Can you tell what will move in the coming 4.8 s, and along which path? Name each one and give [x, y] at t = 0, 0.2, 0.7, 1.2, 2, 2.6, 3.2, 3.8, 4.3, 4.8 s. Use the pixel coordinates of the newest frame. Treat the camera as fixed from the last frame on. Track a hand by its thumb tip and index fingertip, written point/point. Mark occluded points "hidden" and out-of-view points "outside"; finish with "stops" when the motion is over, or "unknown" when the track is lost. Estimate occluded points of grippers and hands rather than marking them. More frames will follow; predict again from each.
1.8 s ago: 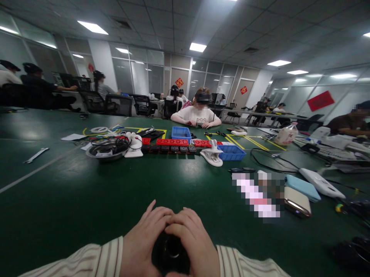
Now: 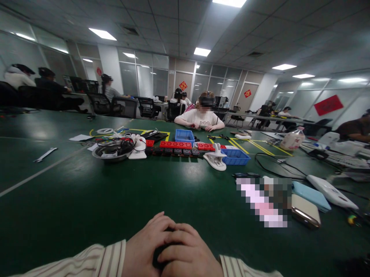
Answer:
round black plastic part: [162, 258] [169, 264] [171, 262] [165, 261] [161, 258] [172, 261] [171, 258] [159, 261] [174, 259] [159, 264]
left hand: outside/[183, 249] outside/[185, 238] outside/[178, 251] outside/[184, 236] outside/[176, 252] outside/[178, 250] outside/[182, 232] outside/[181, 252] outside/[183, 234] outside/[180, 256]
right hand: outside/[159, 275] [168, 266]/[160, 251] outside/[168, 251] [167, 267]/[160, 260] outside outside/[165, 249] outside/[164, 237] outside/[158, 273] outside/[170, 236] outside/[161, 273]

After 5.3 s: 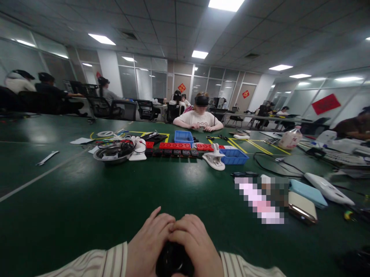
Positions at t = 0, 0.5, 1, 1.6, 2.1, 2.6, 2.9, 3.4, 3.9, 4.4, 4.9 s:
round black plastic part: [174, 259] [160, 261] [171, 263] [159, 264] [171, 259] [161, 254] [168, 259] [160, 262] [173, 259] [162, 260] [173, 256]
left hand: outside/[182, 235] outside/[182, 256] outside/[185, 231] outside/[181, 254] outside/[174, 243] outside/[180, 251] outside/[181, 236] outside/[179, 257] outside/[182, 226] outside/[177, 256] [178, 275]/[179, 237]
right hand: outside/[167, 243] outside/[159, 266] outside/[161, 245] outside/[158, 273] outside/[167, 242] [162, 274]/[158, 268] [169, 264]/[166, 253] [162, 276]/[162, 268] [169, 264]/[165, 240] outside/[161, 271] [173, 265]/[167, 239]

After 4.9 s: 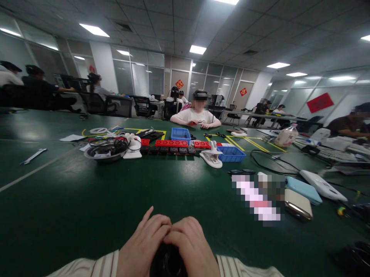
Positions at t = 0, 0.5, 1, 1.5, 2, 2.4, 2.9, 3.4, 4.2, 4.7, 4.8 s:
round black plastic part: [168, 260] [154, 260] [170, 257] [162, 264] [166, 258] [165, 262] [161, 262] [162, 264] [166, 262] [161, 258] [156, 262]
left hand: outside/[175, 238] outside/[173, 260] outside/[176, 237] outside/[172, 261] outside/[178, 238] [168, 274]/[171, 251] outside/[179, 234] outside/[174, 253] outside/[170, 252] outside/[180, 244] outside/[180, 241]
right hand: [166, 273]/[161, 242] outside/[155, 267] [169, 264]/[164, 239] outside/[153, 261] [167, 256]/[158, 240] [158, 258]/[164, 248] [161, 273]/[154, 250] outside/[157, 257] [167, 261]/[168, 246] outside/[150, 276] outside/[151, 268]

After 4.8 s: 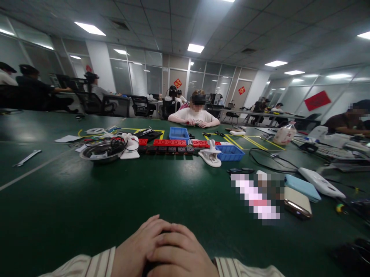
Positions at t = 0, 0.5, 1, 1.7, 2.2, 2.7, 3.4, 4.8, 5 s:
round black plastic part: [153, 266] [162, 268] [150, 269] [152, 265] [166, 265] [152, 265] [164, 268] [157, 263] [161, 256]
left hand: outside/[178, 243] outside/[175, 254] outside/[179, 242] outside/[173, 261] outside/[172, 250] outside/[175, 260] outside/[171, 253] outside/[174, 261] outside/[179, 243]
right hand: outside/[147, 273] outside/[158, 255] outside/[146, 266] outside outside/[161, 251] outside outside/[162, 255] outside outside

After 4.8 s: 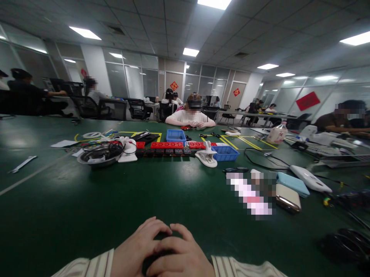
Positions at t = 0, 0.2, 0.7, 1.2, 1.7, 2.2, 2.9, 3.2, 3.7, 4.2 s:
round black plastic part: [156, 259] [160, 252] [162, 263] [161, 262] [161, 265] [162, 257] [148, 264] [164, 256] [150, 267] [165, 258]
left hand: outside/[173, 258] outside/[177, 241] outside/[169, 259] outside/[178, 242] outside/[170, 259] [164, 261]/[171, 241] outside/[177, 244] [168, 275]/[170, 242] outside/[173, 258] outside/[172, 243]
right hand: outside outside/[151, 272] outside/[158, 252] [162, 261]/[154, 249] [147, 276]/[157, 254] [167, 258]/[156, 243] outside/[151, 270] [166, 254]/[160, 241] outside [155, 266]/[162, 242]

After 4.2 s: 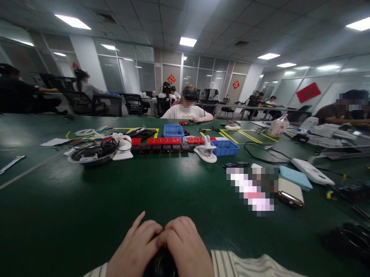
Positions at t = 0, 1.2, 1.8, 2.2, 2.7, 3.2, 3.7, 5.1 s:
round black plastic part: [161, 264] hidden [161, 263] [158, 263] [152, 276] [155, 267] [156, 272] [159, 265]
left hand: outside/[170, 245] [161, 267]/[171, 245] unknown
right hand: outside/[158, 247] outside/[145, 263] outside/[154, 246] [158, 258]/[159, 251] outside/[143, 266] [152, 270]/[151, 256] [150, 273]/[143, 256] outside/[157, 250]

